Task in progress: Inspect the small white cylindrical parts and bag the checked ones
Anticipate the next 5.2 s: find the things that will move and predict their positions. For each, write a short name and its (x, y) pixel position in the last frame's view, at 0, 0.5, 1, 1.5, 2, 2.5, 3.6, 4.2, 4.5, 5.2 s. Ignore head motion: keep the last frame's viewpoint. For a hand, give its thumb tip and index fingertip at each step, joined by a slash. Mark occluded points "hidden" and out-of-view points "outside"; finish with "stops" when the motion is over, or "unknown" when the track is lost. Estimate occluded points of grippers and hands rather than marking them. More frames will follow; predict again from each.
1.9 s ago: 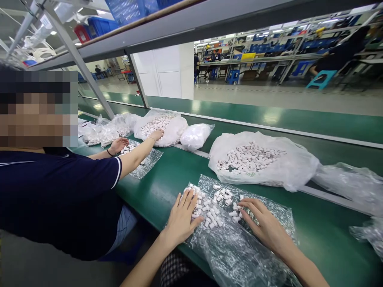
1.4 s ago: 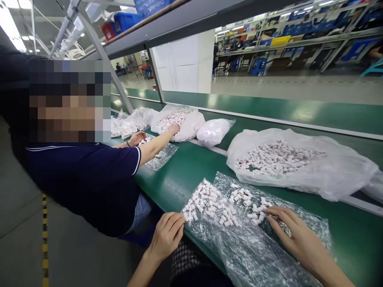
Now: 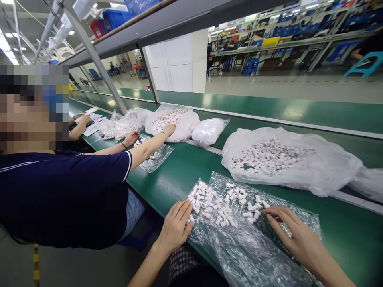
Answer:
clear plastic bag of white parts: (230, 235) (230, 235) (226, 236) (219, 235) (218, 236) (221, 238) (220, 237) (224, 235) (224, 236) (222, 238)
left hand: (190, 221)/(194, 205) (176, 215)/(181, 210) (187, 208)/(192, 206) (178, 205)/(182, 199) (168, 219)/(174, 216) (178, 237)/(184, 223) (190, 232)/(192, 212) (196, 232)/(196, 208) stops
right hand: (269, 220)/(263, 212) (266, 220)/(259, 211) (202, 211)/(198, 212) (192, 206)/(190, 204) (200, 209)/(193, 203) (225, 221)/(216, 210) (237, 225)/(227, 210) (240, 226)/(230, 211) (240, 227)/(230, 211) (207, 230)/(205, 215)

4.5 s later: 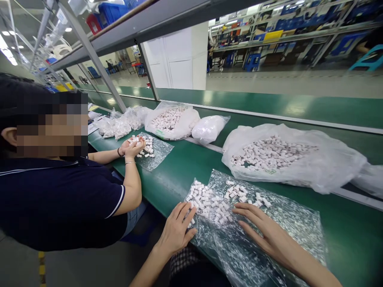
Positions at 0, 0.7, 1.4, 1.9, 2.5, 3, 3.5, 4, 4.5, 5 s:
clear plastic bag of white parts: (224, 234) (222, 236) (221, 237) (222, 239) (219, 240) stops
left hand: (197, 230)/(197, 208) (196, 229)/(197, 209) (211, 233)/(208, 209) (204, 226)/(209, 214) (204, 227)/(210, 215) (205, 227)/(211, 215) (205, 227)/(210, 214) (204, 227)/(210, 214) stops
right hand: (240, 225)/(230, 209) (207, 228)/(205, 213) (210, 233)/(204, 216) (211, 242)/(206, 224) (231, 245)/(224, 227) (221, 245)/(218, 227) (226, 234)/(223, 215) (216, 226)/(214, 207) (206, 221)/(205, 205) (205, 227)/(206, 206)

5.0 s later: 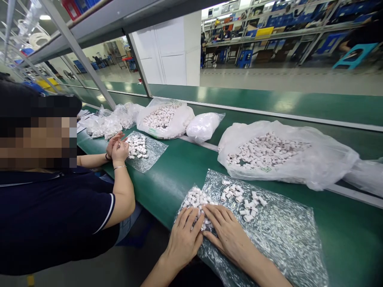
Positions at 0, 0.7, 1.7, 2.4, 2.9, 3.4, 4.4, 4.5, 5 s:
clear plastic bag of white parts: (217, 239) (216, 239) (214, 239) (213, 240) (213, 240) (213, 240) (230, 245) (229, 245) (232, 248)
left hand: (198, 230)/(205, 214) (202, 230)/(204, 210) (207, 230)/(202, 205) (203, 221)/(198, 197) (202, 220)/(196, 197) (201, 220)/(196, 196) (194, 230)/(195, 214) (202, 243)/(206, 227) outside
right hand: (202, 230)/(202, 208) (203, 223)/(203, 203) (201, 216)/(197, 199) (201, 217)/(198, 200) (201, 218)/(198, 200) (200, 219)/(197, 200) (276, 205)/(271, 201) (268, 207)/(263, 200) (253, 196)/(265, 203)

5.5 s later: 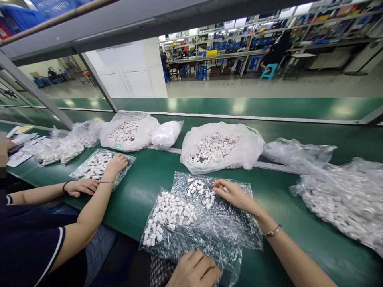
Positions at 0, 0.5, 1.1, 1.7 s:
handful of small white cylindrical parts: (221, 189) (226, 194) (235, 204) (231, 205)
left hand: (221, 282)/(219, 274) outside/(217, 273) outside/(220, 276) (228, 284)/(221, 283)
right hand: (214, 188)/(215, 190) (221, 184)/(222, 194) (224, 191)/(227, 198) (223, 203)/(222, 202)

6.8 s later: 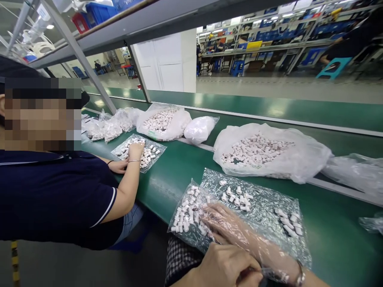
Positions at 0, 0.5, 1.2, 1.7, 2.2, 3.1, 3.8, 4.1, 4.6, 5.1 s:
clear plastic bag of white parts: (215, 231) (213, 230) (215, 236) (217, 237) stops
left hand: (261, 276)/(260, 270) (259, 274)/(260, 272) outside/(246, 269) (171, 235)/(176, 227) (171, 228)/(175, 221) (171, 227)/(181, 215) (172, 226)/(181, 217) (174, 235)/(183, 224) (190, 250)/(195, 231) (198, 245)/(200, 218)

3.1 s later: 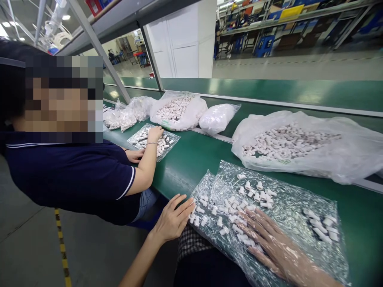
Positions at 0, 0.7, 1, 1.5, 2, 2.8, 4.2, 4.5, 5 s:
left hand: (185, 216)/(195, 205) (186, 214)/(195, 207) (188, 223)/(198, 214) (205, 240)/(209, 222) (213, 236)/(215, 210) (221, 234)/(222, 228) (221, 239)/(227, 230) (228, 244)/(230, 225) (238, 241)/(234, 209)
right hand: (250, 242)/(237, 222) (249, 241)/(237, 222) (249, 241)/(237, 222) (249, 241)/(237, 222) (252, 244)/(240, 224) (255, 245)/(243, 227) (255, 247)/(243, 226) (255, 247)/(244, 226) (262, 251)/(248, 230)

